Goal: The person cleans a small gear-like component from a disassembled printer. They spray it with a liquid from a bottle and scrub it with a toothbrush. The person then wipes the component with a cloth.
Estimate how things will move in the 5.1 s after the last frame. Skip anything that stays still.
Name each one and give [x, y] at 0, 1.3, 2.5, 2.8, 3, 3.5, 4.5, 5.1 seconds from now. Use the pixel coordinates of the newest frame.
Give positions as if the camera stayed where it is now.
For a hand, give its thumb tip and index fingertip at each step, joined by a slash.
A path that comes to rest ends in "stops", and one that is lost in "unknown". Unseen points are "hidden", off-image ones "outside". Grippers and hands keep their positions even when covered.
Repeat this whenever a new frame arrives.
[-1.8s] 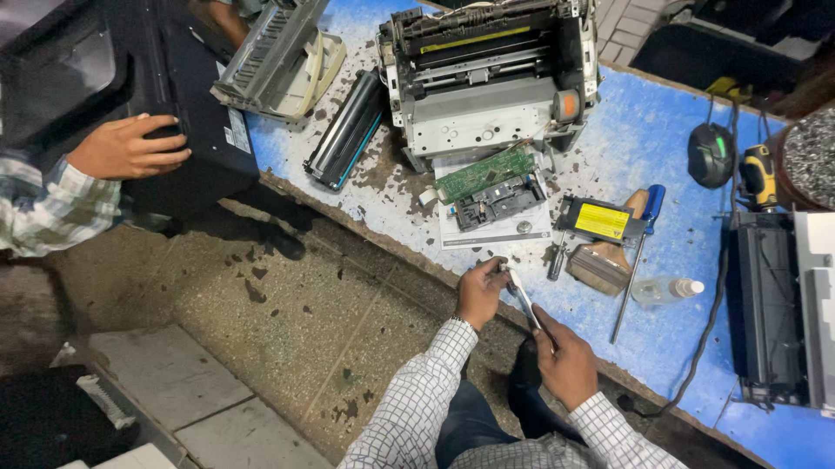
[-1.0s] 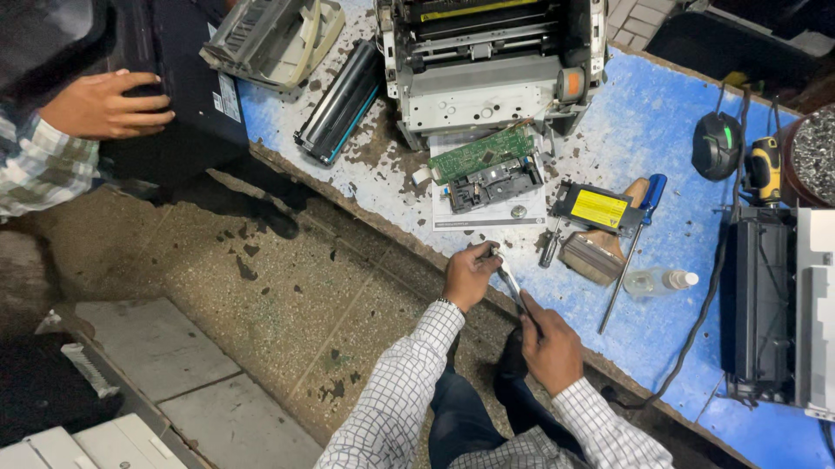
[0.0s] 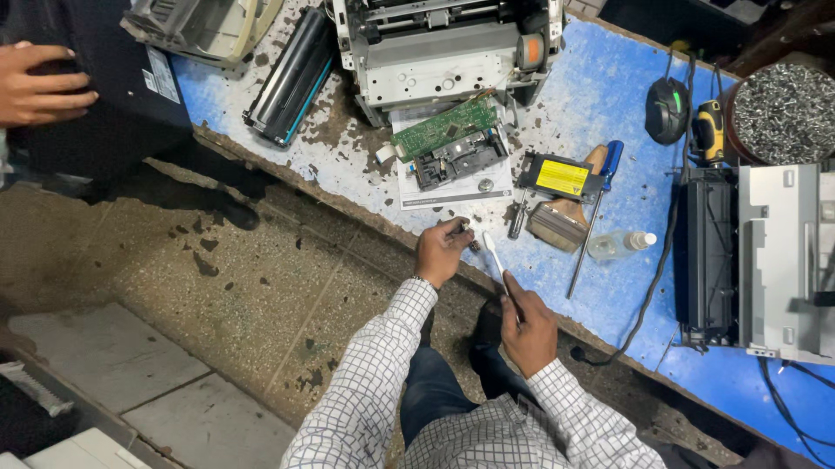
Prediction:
white toothbrush: [501, 270] [506, 284] [482, 272] [474, 272] [474, 265] [472, 282] [469, 261] [470, 257]
left hand: [474, 237]/[469, 221] [466, 256]/[469, 234] [463, 250]/[459, 241] [459, 249]/[457, 242] [457, 255]/[456, 248] [462, 252]/[460, 243] stops
right hand: [507, 300]/[508, 273] [513, 305]/[513, 278] [481, 295]/[488, 272] [471, 294]/[484, 272] [464, 298]/[475, 280] [465, 295]/[476, 278] [476, 307]/[476, 277] [475, 299]/[477, 269]

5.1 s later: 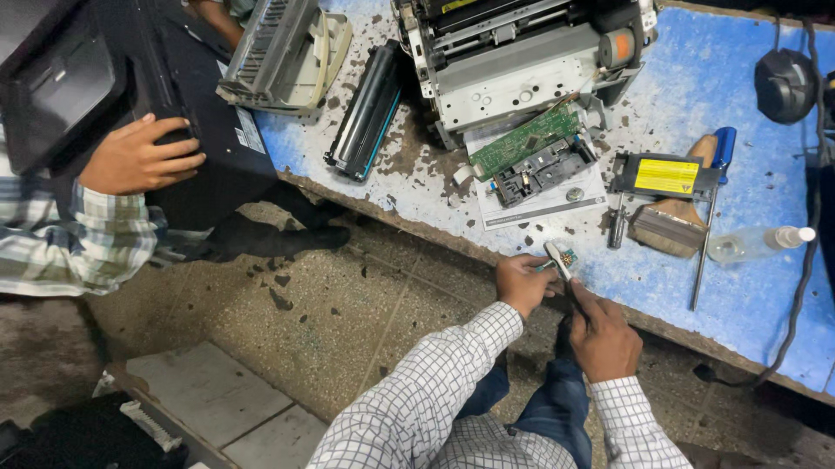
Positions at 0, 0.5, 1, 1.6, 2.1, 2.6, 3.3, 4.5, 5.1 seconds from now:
white toothbrush: [566, 276] [572, 291] [578, 300] [588, 301] [578, 282] [659, 261] [654, 269] stops
clear spray bottle: [757, 244] [757, 244] [757, 244] [757, 244] [757, 244] [757, 244] [688, 307] [581, 287] [581, 280]
left hand: [556, 275]/[551, 265] [556, 276]/[551, 267] [555, 274]/[549, 263] [551, 274]/[546, 264] [553, 273]/[548, 262] [542, 266]/[537, 255] [555, 270]/[549, 259] [550, 263]/[552, 265] [562, 268]/[551, 257]
right hand: [580, 323]/[579, 290] [583, 326]/[580, 294] [585, 327]/[581, 293] [587, 317]/[596, 295] [579, 320]/[580, 298] [676, 284]/[690, 267] [737, 280]/[749, 235] [576, 281]/[581, 258] [577, 286]/[584, 258]

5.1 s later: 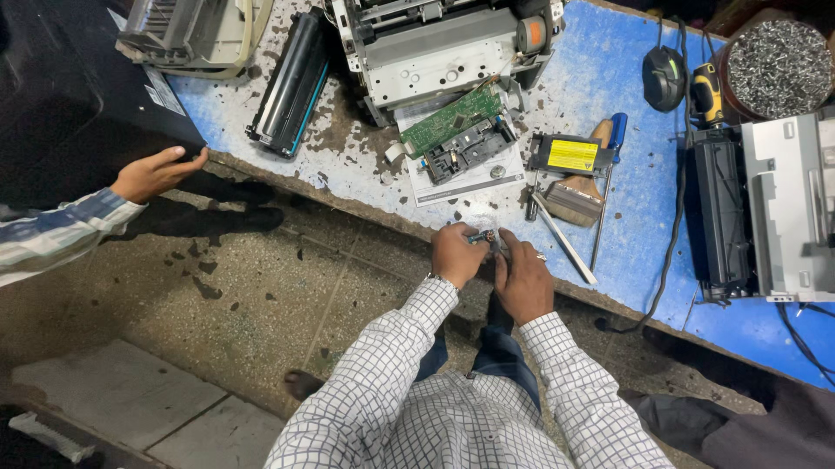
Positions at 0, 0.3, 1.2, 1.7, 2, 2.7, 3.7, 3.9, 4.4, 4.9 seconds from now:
white toothbrush: [564, 240] [564, 240] [564, 240] [564, 240] [564, 240] [564, 240] [498, 262] [501, 259] [501, 253] [504, 285]
small gear-like motor component: [484, 237] [486, 237] [491, 243] [492, 243] [493, 243] [485, 238] [482, 238] [483, 232] [486, 242] [492, 256]
clear spray bottle: [502, 253] [504, 253] [503, 253] [506, 254] [508, 254] [657, 245] [665, 248] stops
left hand: [485, 242]/[475, 233] [487, 245]/[478, 234] [490, 250]/[487, 239] [490, 250]/[487, 237] [491, 251]/[486, 239] [487, 245]/[477, 233] [483, 243]/[473, 233] [484, 239]/[476, 233] [491, 252]/[488, 247] [493, 255]/[488, 247]
right hand: [499, 259]/[505, 232] [499, 255]/[505, 233] [500, 258]/[505, 236] [502, 260]/[507, 235] [503, 259]/[509, 235] [658, 229]/[692, 222] [503, 283]/[504, 260] [504, 285]/[505, 261] [503, 292]/[506, 273] [501, 292]/[506, 268]

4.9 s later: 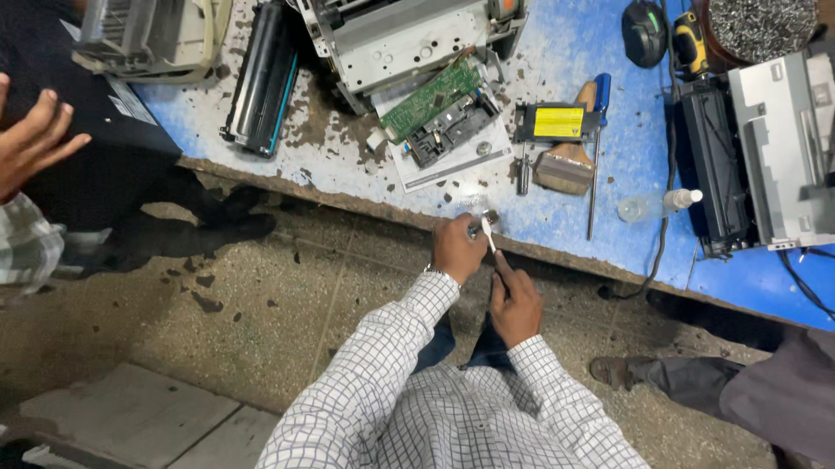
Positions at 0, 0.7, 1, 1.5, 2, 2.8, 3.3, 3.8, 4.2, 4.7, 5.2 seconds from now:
white toothbrush: [494, 251] [490, 238] [491, 242] [486, 236] [491, 226] [491, 231] [482, 254] [481, 222] [480, 247] [490, 226] [494, 236]
small gear-like motor component: [481, 224] [480, 215] [477, 218] [478, 208] [470, 200] [478, 207] [483, 214] [473, 201] [477, 211] [478, 204] [474, 205]
left hand: [482, 223]/[477, 215] [484, 220]/[480, 213] [482, 218]/[477, 208] [474, 212]/[470, 206] [470, 214]/[467, 208] [461, 207]/[467, 200] [462, 213]/[470, 205] [457, 210]/[464, 206] [464, 214]/[466, 204] [465, 213]/[464, 206] [473, 212]/[468, 203]

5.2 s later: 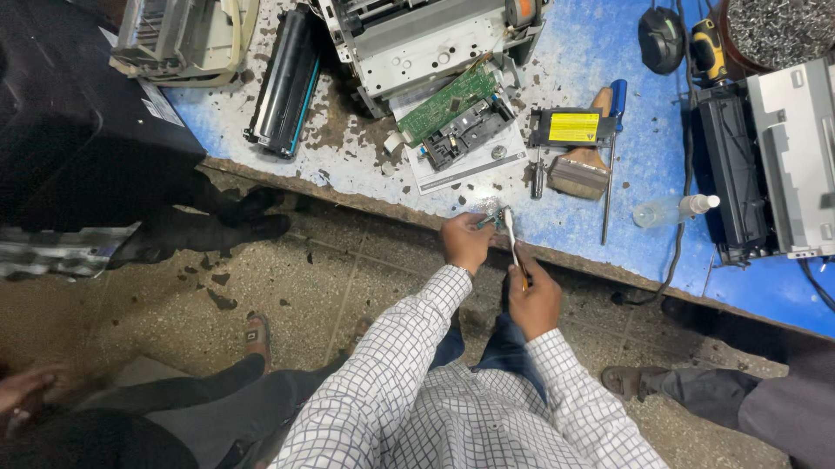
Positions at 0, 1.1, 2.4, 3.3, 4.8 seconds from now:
white toothbrush: [514, 248] [517, 246] [528, 229] [535, 251] [521, 241]
small gear-like motor component: [493, 219] [499, 222] [500, 209] [510, 214] [495, 219]
left hand: [492, 226]/[487, 217] [491, 220]/[487, 220] [507, 194]/[498, 204] [508, 197]/[499, 208] [491, 224]/[488, 217]
right hand: [518, 261]/[524, 238] [517, 269]/[524, 248] [535, 252]/[534, 229] [536, 266]/[541, 251] [519, 269]/[524, 252]

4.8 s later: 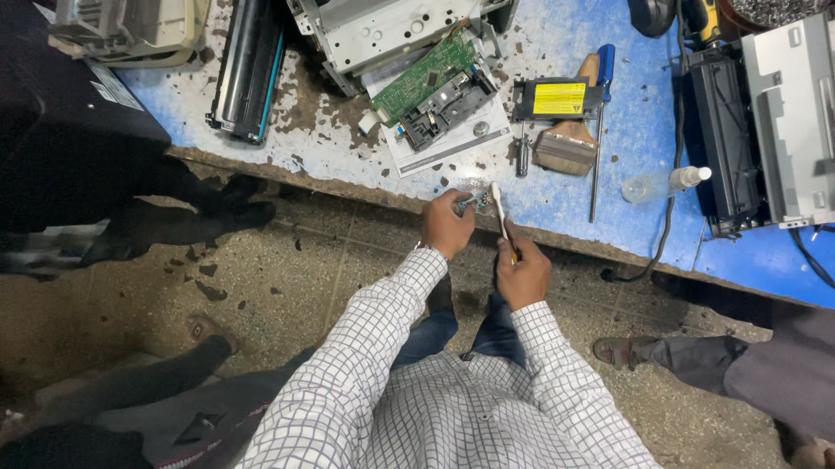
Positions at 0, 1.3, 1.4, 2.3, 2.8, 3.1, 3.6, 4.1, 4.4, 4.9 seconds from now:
white toothbrush: [504, 224] [484, 210] [483, 220] [496, 229] [499, 225] [503, 223] [500, 210] [515, 227] [490, 235] [490, 233]
left hand: [473, 208]/[469, 200] [466, 205]/[469, 197] [465, 202]/[469, 196] [470, 217]/[468, 210] [467, 224]/[469, 220] stops
right hand: [503, 254]/[508, 235] [487, 246]/[490, 224] [488, 249]/[490, 225] [494, 250]/[500, 227] [503, 247]/[500, 224] [505, 250]/[507, 225] [504, 240]/[504, 217] [511, 250]/[513, 226] [501, 261]/[499, 236] [500, 256]/[494, 229]

